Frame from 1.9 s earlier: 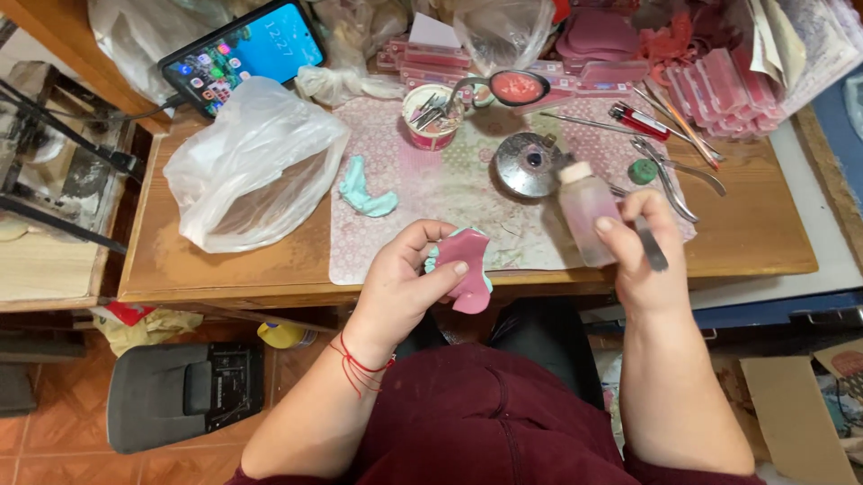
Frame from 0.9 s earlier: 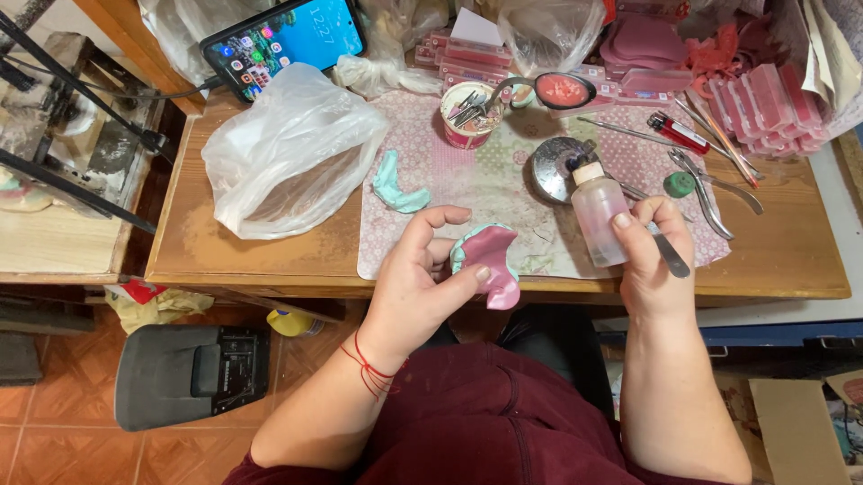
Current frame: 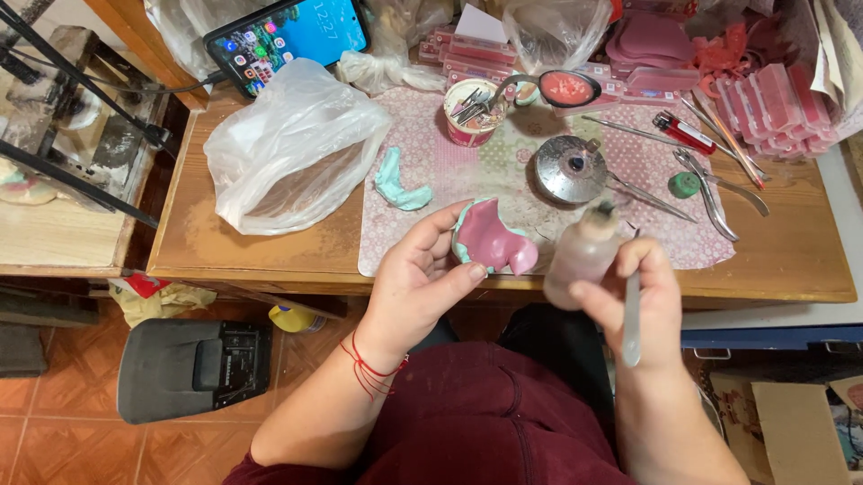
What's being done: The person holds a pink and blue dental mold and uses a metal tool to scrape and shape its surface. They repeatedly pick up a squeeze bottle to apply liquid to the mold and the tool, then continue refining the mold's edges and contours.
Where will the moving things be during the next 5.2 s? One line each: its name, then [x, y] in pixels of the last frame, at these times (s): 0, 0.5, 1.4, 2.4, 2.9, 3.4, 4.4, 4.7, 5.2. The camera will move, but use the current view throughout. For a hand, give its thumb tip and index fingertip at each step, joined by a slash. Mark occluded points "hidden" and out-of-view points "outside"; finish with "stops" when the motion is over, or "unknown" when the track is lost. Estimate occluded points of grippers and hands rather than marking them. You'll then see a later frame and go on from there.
blue dental mold with pink wax: [487, 238] [486, 235] [497, 236] [491, 236] [489, 237] [491, 236] [507, 283] [504, 295] [520, 291]
translucent squeeze bottle with nozzle: [583, 260] [554, 276] [537, 281] [546, 277] [542, 278] [534, 275] [827, 250] [824, 245] [824, 240]
flat-handled metal scalpel: [632, 303] [592, 330] [577, 336] [580, 334] [578, 337] [570, 330] [829, 296] [828, 290] [727, 344]
left hand: [485, 271]/[473, 208] [494, 275]/[471, 217] [501, 271]/[482, 220] [497, 276]/[471, 223] [497, 274]/[473, 222] [498, 273]/[475, 221] [496, 275]/[508, 258] [498, 276]/[509, 271] [511, 285]/[523, 264]
right hand: [570, 282]/[625, 274] [534, 305]/[597, 315] [517, 302]/[575, 318] [532, 291]/[584, 321] [526, 294]/[578, 321] [520, 288]/[570, 315] [811, 252]/[844, 275] [800, 252]/[836, 261] [712, 314]/[665, 300]

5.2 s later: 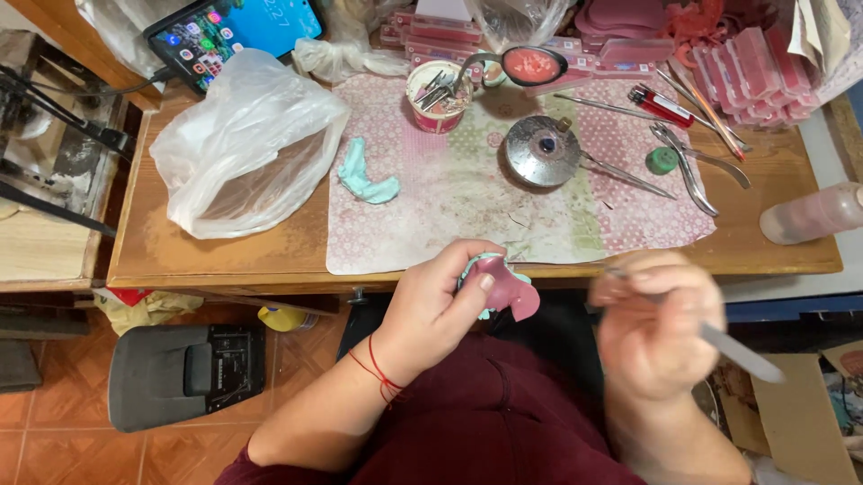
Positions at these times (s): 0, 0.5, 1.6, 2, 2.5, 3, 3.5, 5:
blue dental mold with pink wax: [494, 284] [485, 282] [493, 281] [489, 293] [485, 295] [485, 295] [477, 290] [473, 288]
flat-handled metal scalpel: [704, 330] [586, 338] [581, 337] [577, 336] [573, 344] [574, 350] [563, 363] [565, 352]
right hand: [688, 299]/[641, 286] [528, 310]/[538, 297] [520, 308]/[544, 311] [526, 309]/[546, 315] [523, 311]/[540, 321] [520, 313]/[539, 322] [505, 317]/[522, 330] [500, 311]/[515, 326]

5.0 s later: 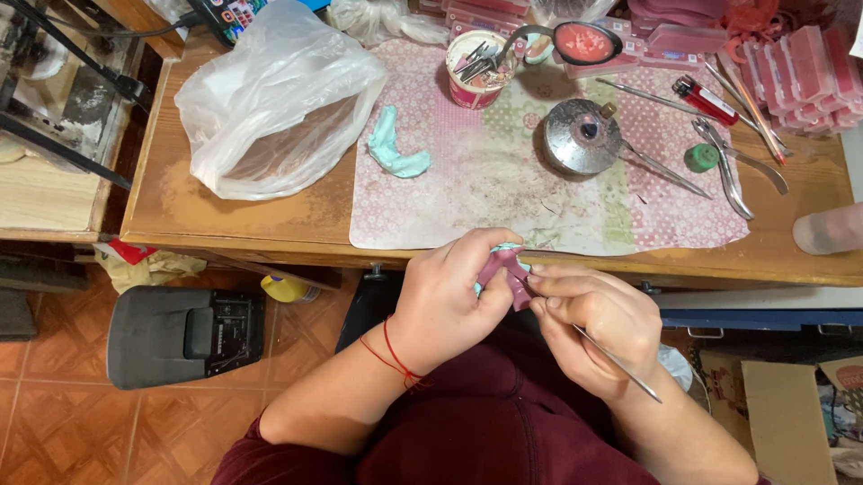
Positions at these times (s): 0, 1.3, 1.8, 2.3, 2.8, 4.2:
blue dental mold with pink wax: [503, 272] [498, 253] [499, 259] [497, 261] [534, 289] [535, 226]
translucent squeeze bottle with nozzle: [831, 229] [831, 229] [831, 229] [831, 229] [831, 229] [787, 219]
flat-handled metal scalpel: [597, 345] [614, 350] [583, 315] [742, 339] [840, 457] [793, 272]
small pink wax offcut: hidden [533, 271] [537, 269] [658, 266] [792, 372] hidden
left hand: [503, 266]/[519, 239] [499, 256]/[498, 223] [507, 262]/[502, 232] [499, 262]/[497, 232] [533, 299]/[540, 260] [522, 229]/[533, 197]
right hand: [531, 298]/[545, 315] [562, 298]/[581, 309] [526, 279]/[564, 289] [663, 280]/[713, 296] [801, 394]/[826, 421] [775, 227]/[812, 185]

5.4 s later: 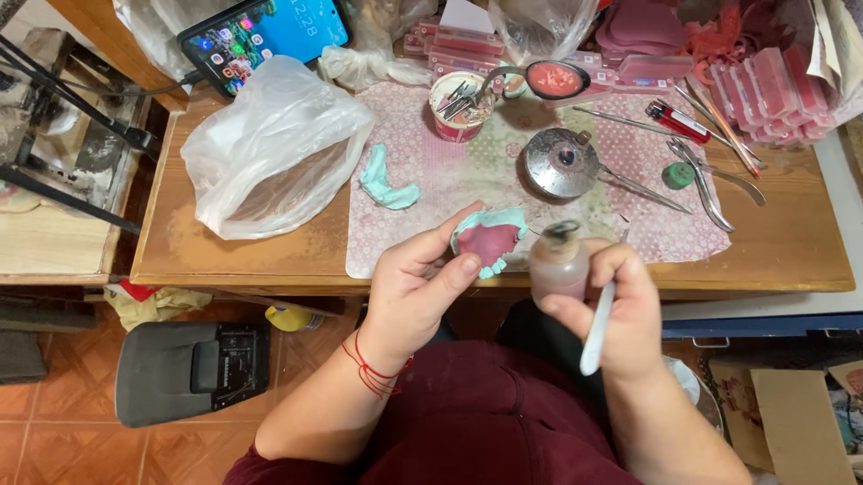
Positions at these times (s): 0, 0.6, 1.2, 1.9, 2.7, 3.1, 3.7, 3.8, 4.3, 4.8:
blue dental mold with pink wax: [488, 240] [490, 243] [484, 252] [499, 280] [499, 310] [511, 289] [518, 302] [519, 301] [525, 313] [520, 312]
translucent squeeze bottle with nozzle: [558, 265] [549, 271] [700, 220] [713, 209] stops
flat-handled metal scalpel: [603, 307] [591, 319] [711, 275] [734, 318] [566, 362] [582, 361] [574, 388] [575, 387] [586, 397] [579, 390]
left hand: [474, 259]/[474, 209] [474, 261]/[470, 211] [466, 261]/[476, 232] [480, 264]/[501, 237] [503, 289]/[511, 261] [507, 305]/[509, 256] [508, 333]/[518, 263] [509, 335]/[520, 266] [508, 347]/[530, 281] [511, 348]/[519, 273]
right hand: [540, 299]/[600, 286] [529, 297]/[590, 307] [666, 236]/[721, 261] [717, 259]/[750, 292] [498, 361]/[549, 365] [515, 343]/[569, 357] [526, 355]/[558, 377] [525, 358]/[565, 380] [530, 368]/[572, 385] [536, 379]/[593, 372]

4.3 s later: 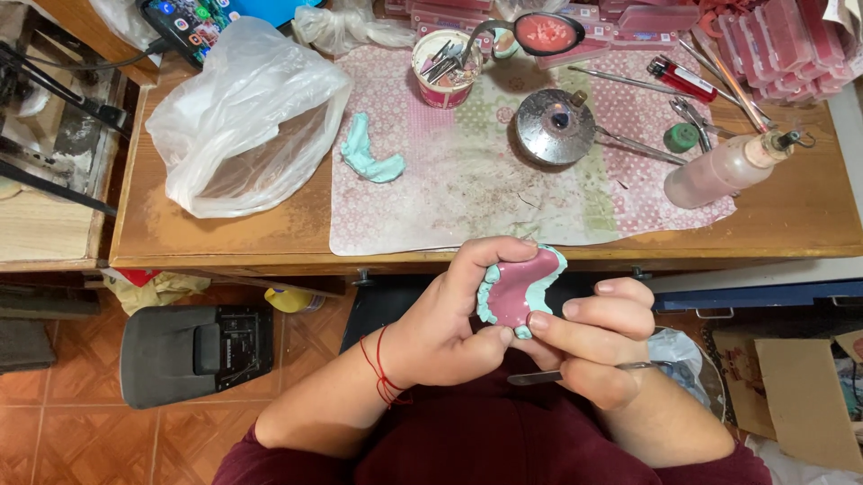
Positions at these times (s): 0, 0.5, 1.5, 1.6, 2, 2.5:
blue dental mold with pink wax: [519, 287] [513, 285] [464, 238] [473, 224] [472, 207] [467, 194]
translucent squeeze bottle with nozzle: [721, 171] [721, 171] [721, 171] [728, 172] [818, 184] outside
flat-handled metal scalpel: [583, 372] [575, 365] [753, 254] [753, 226] [829, 234] outside
left hand: [502, 322]/[523, 253] [503, 324]/[511, 244] [458, 252]/[462, 212] [461, 239]/[470, 199] [461, 212]/[471, 172] [455, 209]/[452, 162]
right hand: [524, 344]/[568, 360] [531, 355]/[591, 346] [713, 210]/[782, 236] [693, 196]/[780, 209] [787, 199]/outside outside

